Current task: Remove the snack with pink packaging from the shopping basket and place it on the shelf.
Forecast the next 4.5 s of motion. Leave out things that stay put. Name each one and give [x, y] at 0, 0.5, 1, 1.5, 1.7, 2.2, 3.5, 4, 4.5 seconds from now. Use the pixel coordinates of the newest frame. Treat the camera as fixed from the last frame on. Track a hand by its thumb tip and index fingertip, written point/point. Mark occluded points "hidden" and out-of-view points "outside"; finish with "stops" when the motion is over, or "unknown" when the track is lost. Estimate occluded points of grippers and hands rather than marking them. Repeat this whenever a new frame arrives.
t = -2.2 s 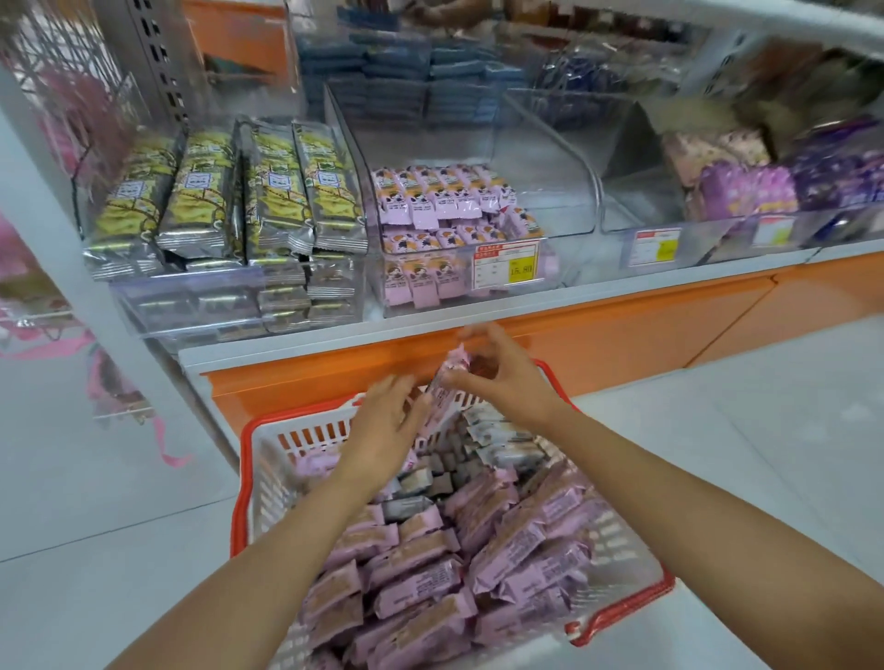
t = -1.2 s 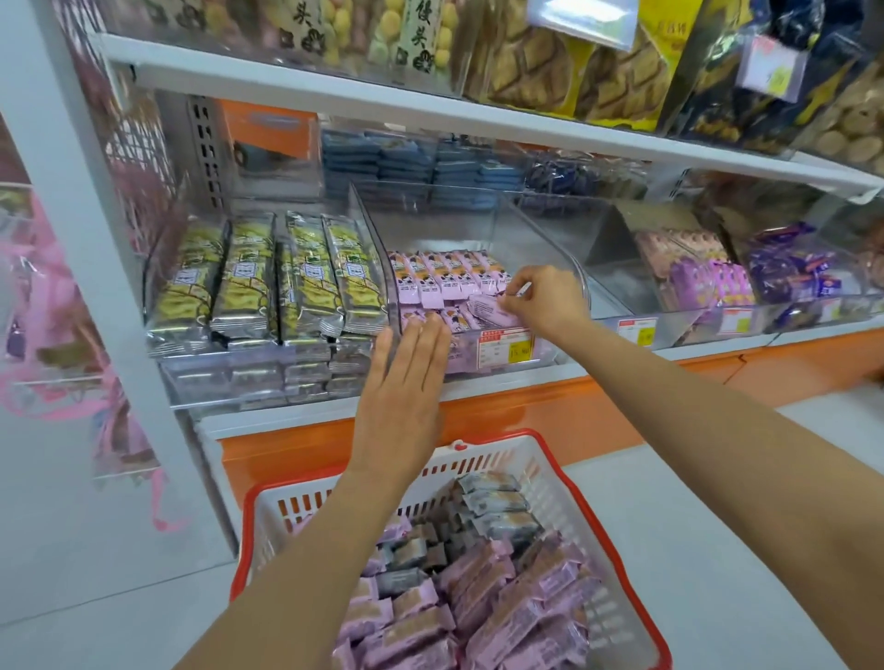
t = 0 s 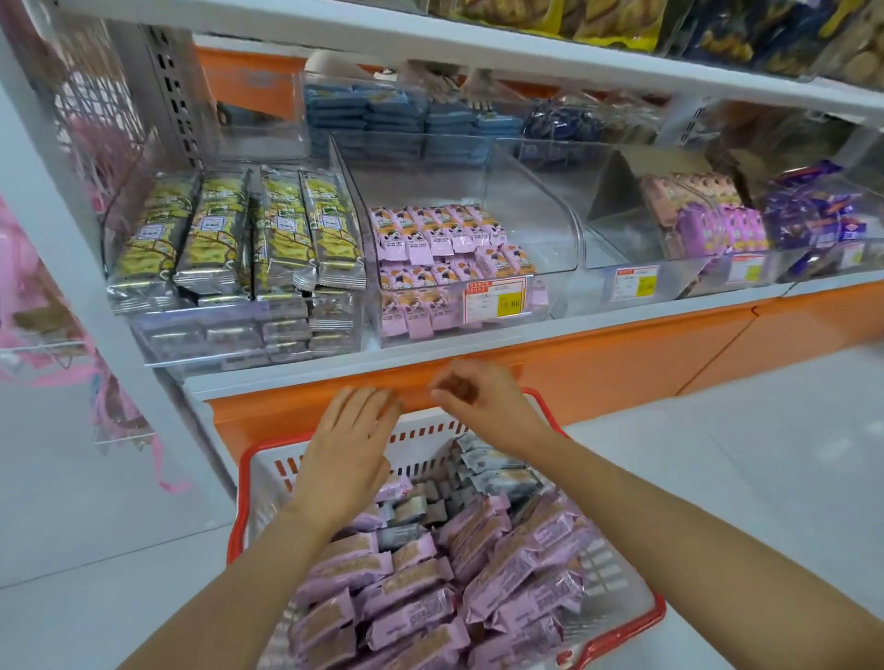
pink snack packet: hidden [408, 552] [404, 521] [436, 448] [434, 406] [490, 245] [471, 265] stops
pink snack packet: hidden [361, 515] [361, 515] [361, 515] [361, 515] [361, 515] [361, 515] [354, 510] [367, 482]
left hand: [372, 463]/[391, 403] [326, 493]/[335, 428] [349, 482]/[350, 425] [430, 427]/[438, 418] [414, 391]/[427, 391] [411, 353]/[417, 285] [365, 437]/[382, 404] [301, 515]/[327, 439] [315, 494]/[334, 437]
right hand: [434, 391]/[430, 391] [410, 546]/[411, 530] [412, 498]/[406, 483] [434, 408]/[445, 377] [445, 418]/[456, 369] [497, 281]/[514, 249] [413, 366]/[415, 378] [367, 515]/[369, 492] [369, 499]/[376, 480]

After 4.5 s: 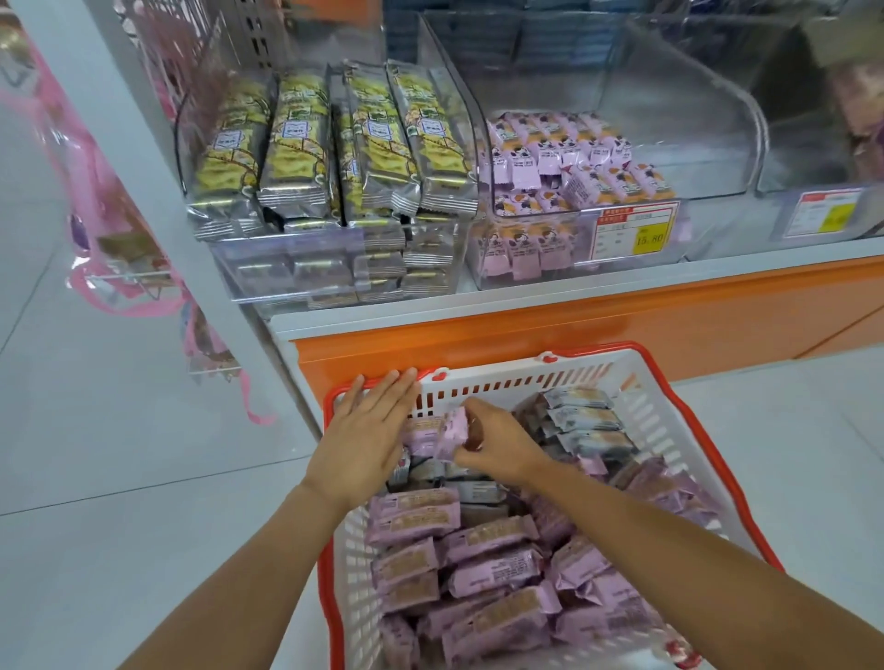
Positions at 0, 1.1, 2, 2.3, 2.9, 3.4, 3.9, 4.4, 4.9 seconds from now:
pink snack packet: [450, 434] [659, 180] [558, 197] [565, 192] stops
pink snack packet: [421, 434] [421, 434] [421, 434] [421, 434] [422, 431] [417, 441] [488, 394] [582, 275] [530, 192]
left hand: [396, 440]/[415, 384] [526, 305]/[528, 213] [496, 325]/[515, 231] [441, 383]/[463, 332] [384, 439]/[390, 387] [381, 447]/[389, 387] [492, 378]/[498, 354] [492, 297]/[498, 245] [460, 326]/[470, 228]
right hand: [452, 451]/[460, 433] [710, 199]/[718, 161] [585, 171]/[575, 179] [524, 262]/[508, 260] [451, 433]/[447, 419] [441, 447]/[444, 430] [498, 367]/[513, 324] [599, 308]/[612, 281] [542, 195]/[549, 189]

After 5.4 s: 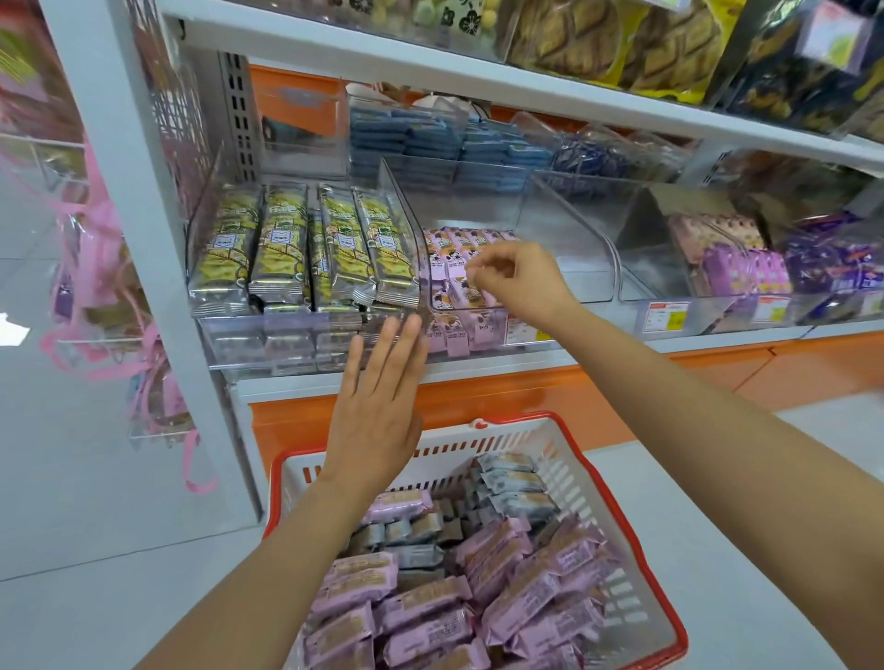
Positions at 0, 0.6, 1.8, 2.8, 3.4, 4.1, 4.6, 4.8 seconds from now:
pink snack packet: [362, 564] [362, 564] [474, 371] [451, 296] stops
pink snack packet: [398, 506] [398, 506] [398, 506] [398, 506] [398, 506] [383, 509] [393, 486] [418, 456]
left hand: [400, 402]/[417, 333] [322, 506]/[315, 460] [466, 378]/[473, 383] [404, 388]/[416, 311] [353, 458]/[364, 423] [318, 502]/[311, 448] [357, 491]/[362, 454] [414, 466]/[411, 439]
right hand: [471, 273]/[467, 276] [374, 536]/[372, 522] [490, 420]/[502, 373] [446, 300]/[453, 296] [415, 382]/[411, 379] [402, 515]/[399, 489] [405, 491]/[404, 470] [420, 459]/[420, 418]

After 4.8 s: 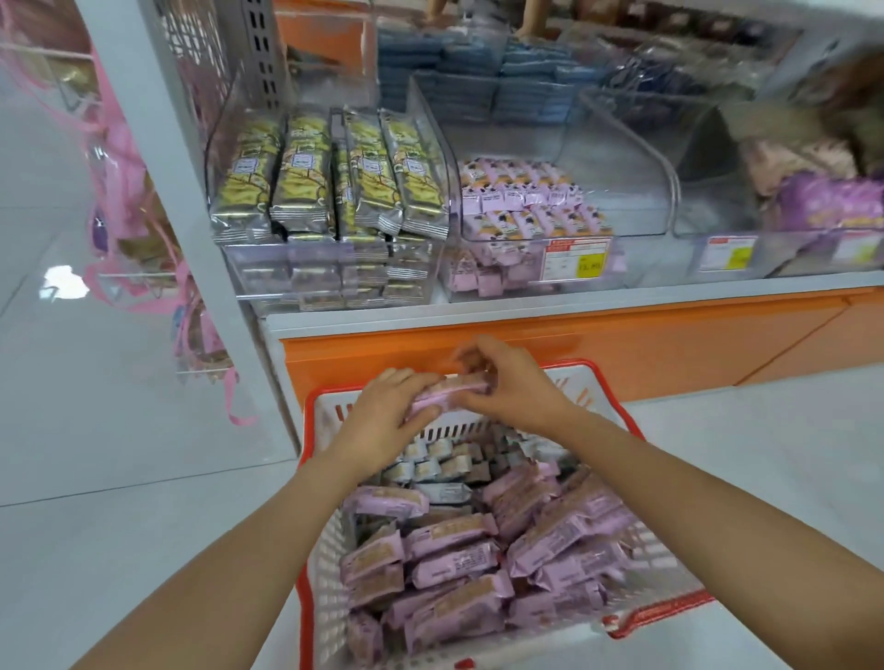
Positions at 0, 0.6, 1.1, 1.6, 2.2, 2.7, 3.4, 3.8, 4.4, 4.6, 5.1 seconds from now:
pink snack packet: [449, 394] [516, 294] [486, 218] [477, 228] [467, 226] stops
pink snack packet: [587, 500] [587, 500] [587, 500] [587, 500] [587, 500] [597, 494] [594, 340] [589, 263] [575, 164] [572, 171] [568, 173]
left hand: [445, 404]/[443, 379] [519, 315]/[524, 313] [422, 333]/[422, 244] [416, 336]/[421, 249] [464, 424]/[479, 367] [487, 423]/[491, 365] [600, 340]/[603, 328] [607, 250]/[603, 251] [490, 305]/[516, 221] stops
right hand: [451, 397]/[452, 357] [535, 336]/[543, 297] [478, 204]/[479, 199] [472, 225]/[499, 235] [551, 378]/[545, 375] [615, 501]/[604, 480] [621, 338]/[641, 283] [620, 297]/[634, 255] [595, 155]/[593, 157] [581, 157]/[584, 162] [577, 157]/[574, 154]

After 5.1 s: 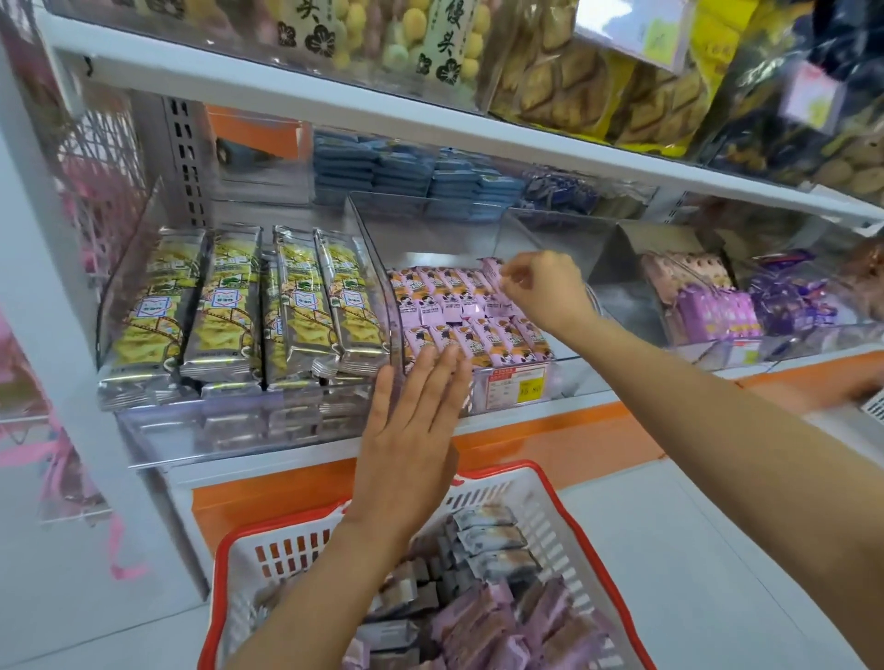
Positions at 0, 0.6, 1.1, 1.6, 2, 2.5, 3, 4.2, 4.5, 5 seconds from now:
pink snack packet: [472, 608] [472, 608] [476, 609] [491, 522] [498, 462] [517, 313] [480, 280] [490, 284] stops
pink snack packet: hidden [481, 633] [481, 633] [481, 633] [481, 633] [481, 633] [481, 633] [481, 633] [479, 640] [493, 532]
left hand: [431, 434]/[454, 353] [390, 594]/[398, 510] [388, 583]/[400, 506] [499, 532]/[497, 494] [497, 462]/[508, 446] [447, 439]/[453, 363] [423, 441]/[446, 365] [368, 610]/[378, 524] [375, 582]/[387, 507] [458, 516]/[476, 515]
right hand: [509, 280]/[506, 276] [490, 541]/[487, 533] [501, 601]/[494, 581] [515, 519]/[511, 497] [529, 512]/[542, 470] [546, 323]/[548, 317] [496, 278]/[496, 278] [478, 571]/[496, 563] [474, 582]/[504, 596] [517, 518]/[511, 492]

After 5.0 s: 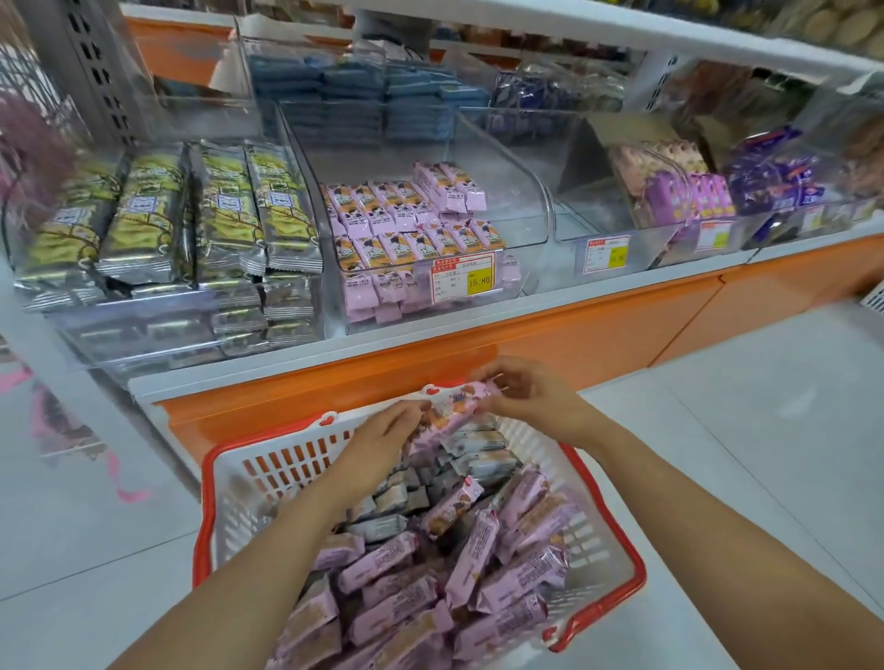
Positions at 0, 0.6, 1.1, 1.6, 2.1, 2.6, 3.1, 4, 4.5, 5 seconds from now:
pink snack packet: [450, 416] [462, 362] [479, 241] [425, 177] [411, 191] [422, 191] stops
pink snack packet: [452, 507] [452, 507] [452, 507] [452, 507] [452, 507] [452, 507] [452, 507] [440, 425] [440, 338] [435, 218]
left hand: [422, 410]/[442, 409] [465, 375]/[457, 374] [399, 328]/[395, 273] [366, 345]/[381, 256] [366, 332]/[381, 259] [372, 427]/[400, 362] [359, 489]/[368, 421] [439, 424]/[441, 399] [443, 324]/[452, 317] [357, 284]/[352, 203]
right hand: [475, 403]/[469, 382] [466, 405]/[477, 358] [511, 275]/[513, 241] [445, 176]/[447, 161] [423, 199]/[424, 188] [422, 241]/[420, 243] [467, 446]/[480, 454] [456, 404]/[470, 387] [471, 353]/[479, 321] [464, 215]/[463, 199]

